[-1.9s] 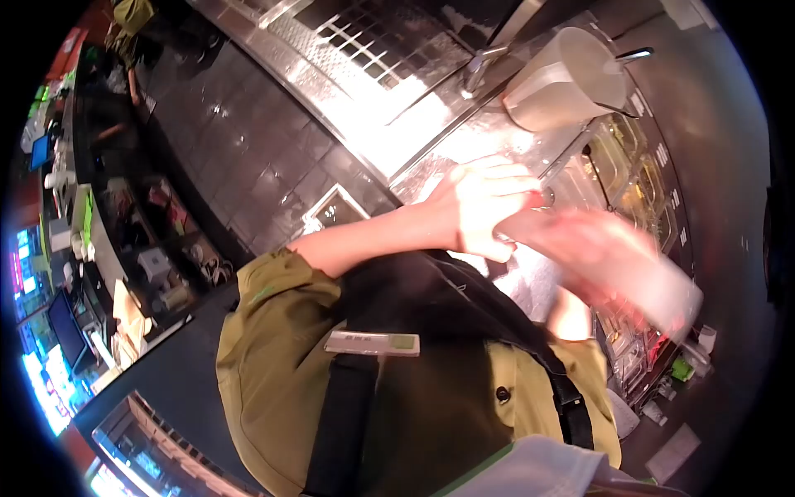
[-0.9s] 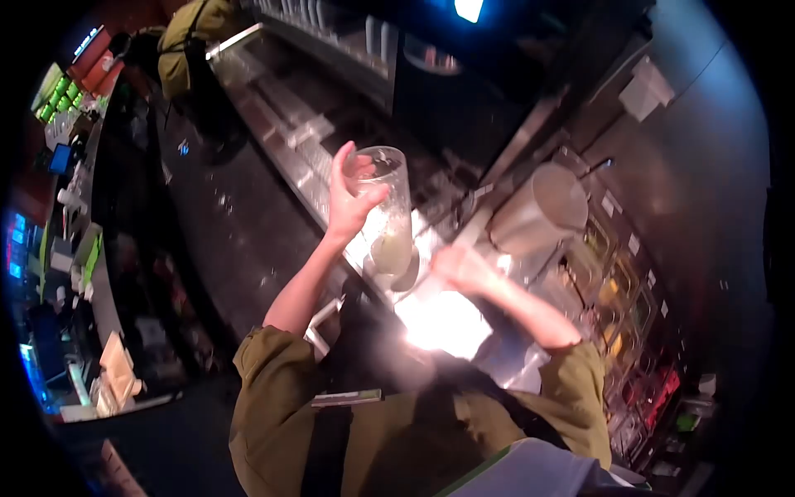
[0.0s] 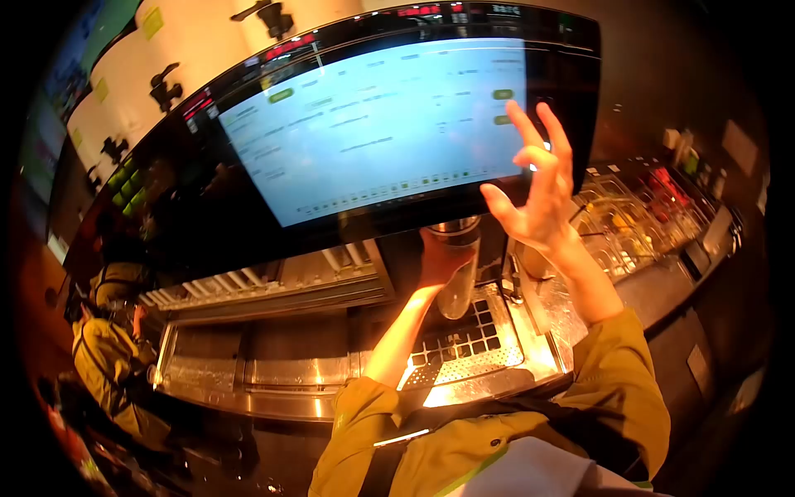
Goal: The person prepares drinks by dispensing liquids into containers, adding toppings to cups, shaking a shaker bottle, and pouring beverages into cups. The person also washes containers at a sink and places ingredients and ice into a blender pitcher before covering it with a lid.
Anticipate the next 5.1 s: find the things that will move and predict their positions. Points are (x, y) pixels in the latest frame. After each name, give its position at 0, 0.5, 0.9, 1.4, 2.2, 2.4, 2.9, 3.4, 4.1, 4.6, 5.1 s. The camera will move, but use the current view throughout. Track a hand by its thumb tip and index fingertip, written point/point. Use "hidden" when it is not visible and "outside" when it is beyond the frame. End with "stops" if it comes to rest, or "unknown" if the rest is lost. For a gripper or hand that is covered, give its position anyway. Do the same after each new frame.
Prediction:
clear shaker bottle: (456, 267) (456, 266) (455, 276) (455, 280) (464, 275) (463, 274) (455, 283) (458, 287) (458, 287) hidden hidden
left hand: (472, 249)/(436, 219) (470, 251)/(441, 224) (474, 271)/(430, 238) (473, 275)/(429, 249) (482, 258)/(444, 221) (476, 263)/(435, 231) (475, 281)/(432, 260) (472, 288)/(437, 274) (583, 337)/(590, 329) (683, 288)/(690, 287) (724, 292)/(726, 290)
right hand: (490, 178)/(524, 155) (535, 296)/(542, 284) (568, 349)/(569, 343) (577, 358)/(578, 355) (547, 353)/(559, 342) (548, 353)/(560, 343) (548, 353)/(559, 343) (575, 360)/(582, 354) (641, 394)/(644, 396) (709, 342)/(710, 343) (730, 329)/(730, 329)

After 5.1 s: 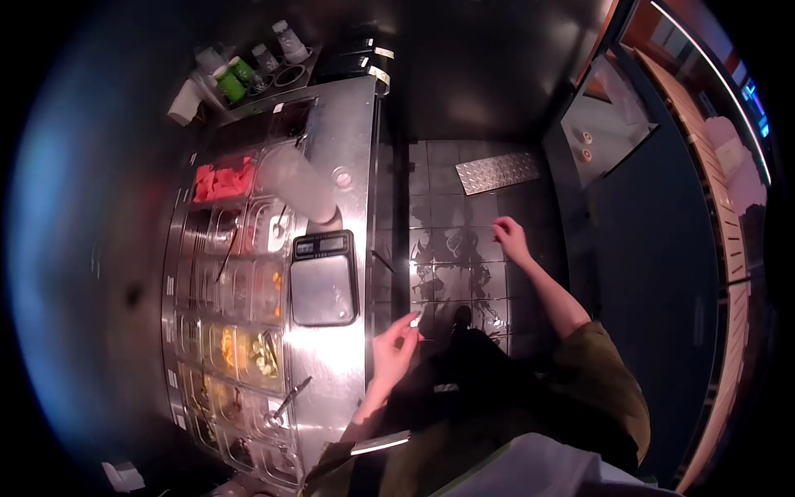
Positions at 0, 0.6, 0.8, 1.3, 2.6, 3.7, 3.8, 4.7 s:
tall frosted plastic cup: (288, 40) (288, 40) (288, 40) (288, 40) (288, 40) (310, 20) (311, 22) (330, 126)
white and green order label: (380, 76) (380, 76) (377, 75) hidden hidden (338, 20) (329, 21) (340, 141)
left hand: (413, 331)/(414, 316) (207, 84)/(207, 72) (243, 17)/(249, 8) (270, 14)/(256, 18) (264, 41)/(252, 47) (331, 31)/(315, 42) (339, 33)/(322, 45) (339, 115)/(333, 133)
right hand: (496, 226)/(495, 224) (398, 69)/(399, 67) (381, 62)/(380, 61) (380, 72)/(376, 70) (379, 72)/(375, 70) outside outside (383, 40)/(381, 39)

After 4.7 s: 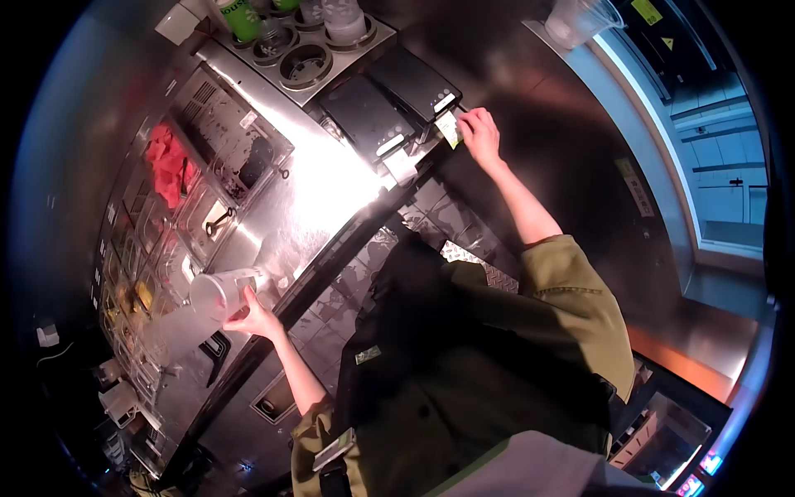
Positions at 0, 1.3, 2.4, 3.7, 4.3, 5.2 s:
tall frosted plastic cup: (229, 293) (208, 294) stops
white and green order label: (448, 129) hidden (257, 91) (297, 234) (296, 222) hidden
short clear plastic cup: hidden (273, 27) (213, 95) (238, 254) (229, 237) (222, 230)
metal topping spoon: hidden hidden hidden (239, 155) (251, 167) (247, 164)
left hand: (246, 284)/(226, 308) (276, 17)/(256, 19) (257, 126)/(247, 132) (256, 245)/(262, 239) (265, 223)/(245, 242) (277, 229)/(248, 251)
right hand: (459, 124)/(459, 120) (465, 101)/(463, 95) (244, 71)/(242, 58) (251, 137)/(254, 134) (256, 152)/(256, 159) (260, 147)/(258, 147)

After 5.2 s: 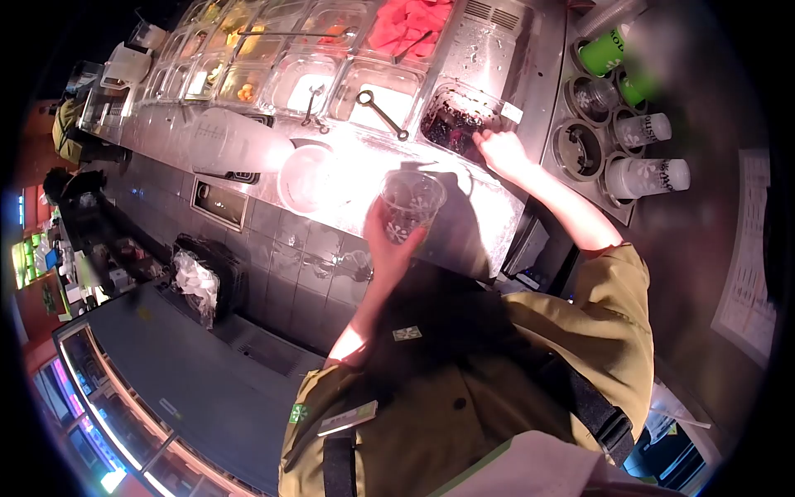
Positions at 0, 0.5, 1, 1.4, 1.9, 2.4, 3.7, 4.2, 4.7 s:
tall frosted plastic cup: (311, 179) (311, 179) (311, 179) (311, 179) (311, 179) (311, 179) (311, 179) (308, 173) (376, 174)
short clear plastic cup: (410, 204) (403, 206) (415, 201) (421, 198) (434, 174) (441, 155) (348, 218) (348, 218) hidden
metal topping spoon: (465, 134) (453, 145) (467, 144) (466, 146) (488, 139) (481, 163) hidden hidden hidden
left hand: (422, 229)/(382, 197) (421, 233)/(377, 197) (427, 226)/(387, 190) (428, 223)/(390, 188) (436, 197)/(396, 157) (455, 180)/(411, 144) (186, 249)/(176, 243) (57, 365)/(44, 347) (85, 262)/(82, 262)
right hand: (489, 146)/(488, 139) (475, 157)/(474, 156) (493, 154)/(487, 149) (487, 147)/(476, 147) (522, 144)/(509, 141) (550, 184)/(535, 166) (280, 293)/(273, 280) (222, 208)/(225, 181) (297, 162)/(334, 129)

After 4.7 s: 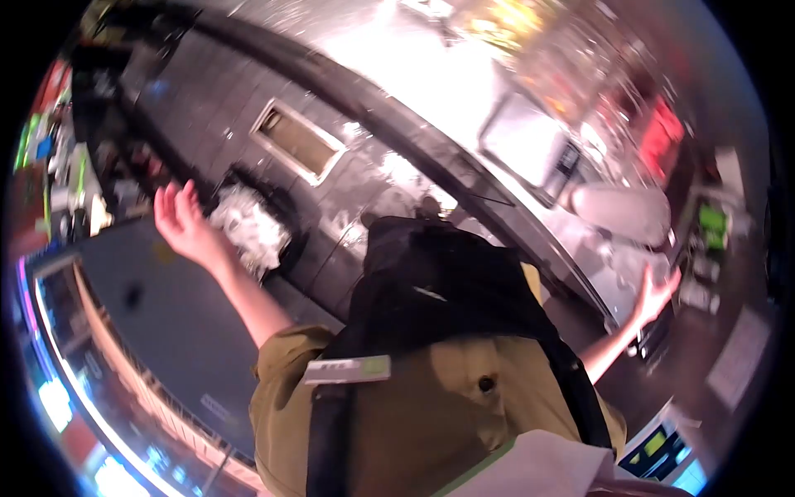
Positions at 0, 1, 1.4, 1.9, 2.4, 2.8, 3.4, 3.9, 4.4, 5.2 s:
tall frosted plastic cup: (646, 273) (170, 37) (108, 116) (109, 22) outside outside stops
left hand: (177, 195)/(160, 191) (170, 47)/(157, 41) (112, 113)/(99, 129) (115, 21)/(107, 28) outside outside (144, 26)/(140, 30) (142, 32)/(139, 35) outside unknown
right hand: (653, 266)/(681, 272) outside outside outside outside outside outside outside outside outside

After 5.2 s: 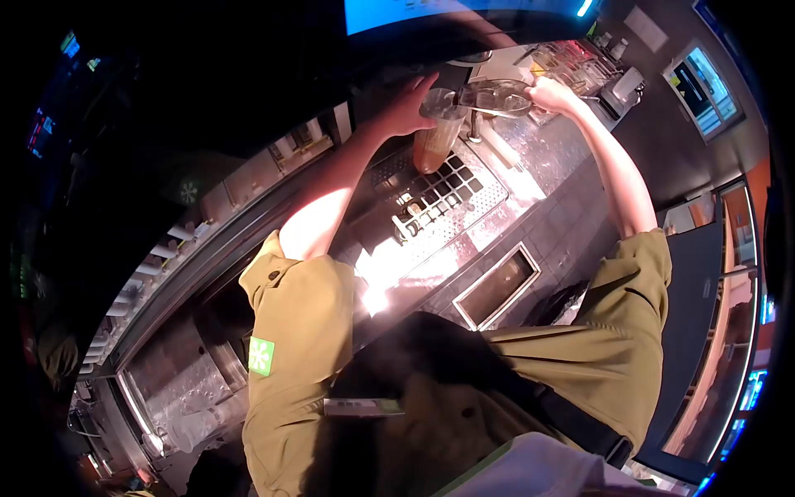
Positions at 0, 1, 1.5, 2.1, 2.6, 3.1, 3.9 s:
metal ice scoop: (496, 98) (300, 296) (336, 290) (288, 280) (478, 121) (500, 115) (305, 265)
left hand: (434, 122)/(435, 74) (270, 402)/(262, 401) (423, 465)/(421, 467) (294, 445)/(285, 443) (271, 386)/(260, 377) (274, 401)/(263, 396) (267, 438)/(257, 437)
right hand: (527, 91)/(536, 101) (307, 275)/(306, 266) (321, 281)/(319, 282) (296, 257)/(301, 255) (509, 121)/(517, 132) (530, 116)/(541, 121) (331, 246)/(341, 243)

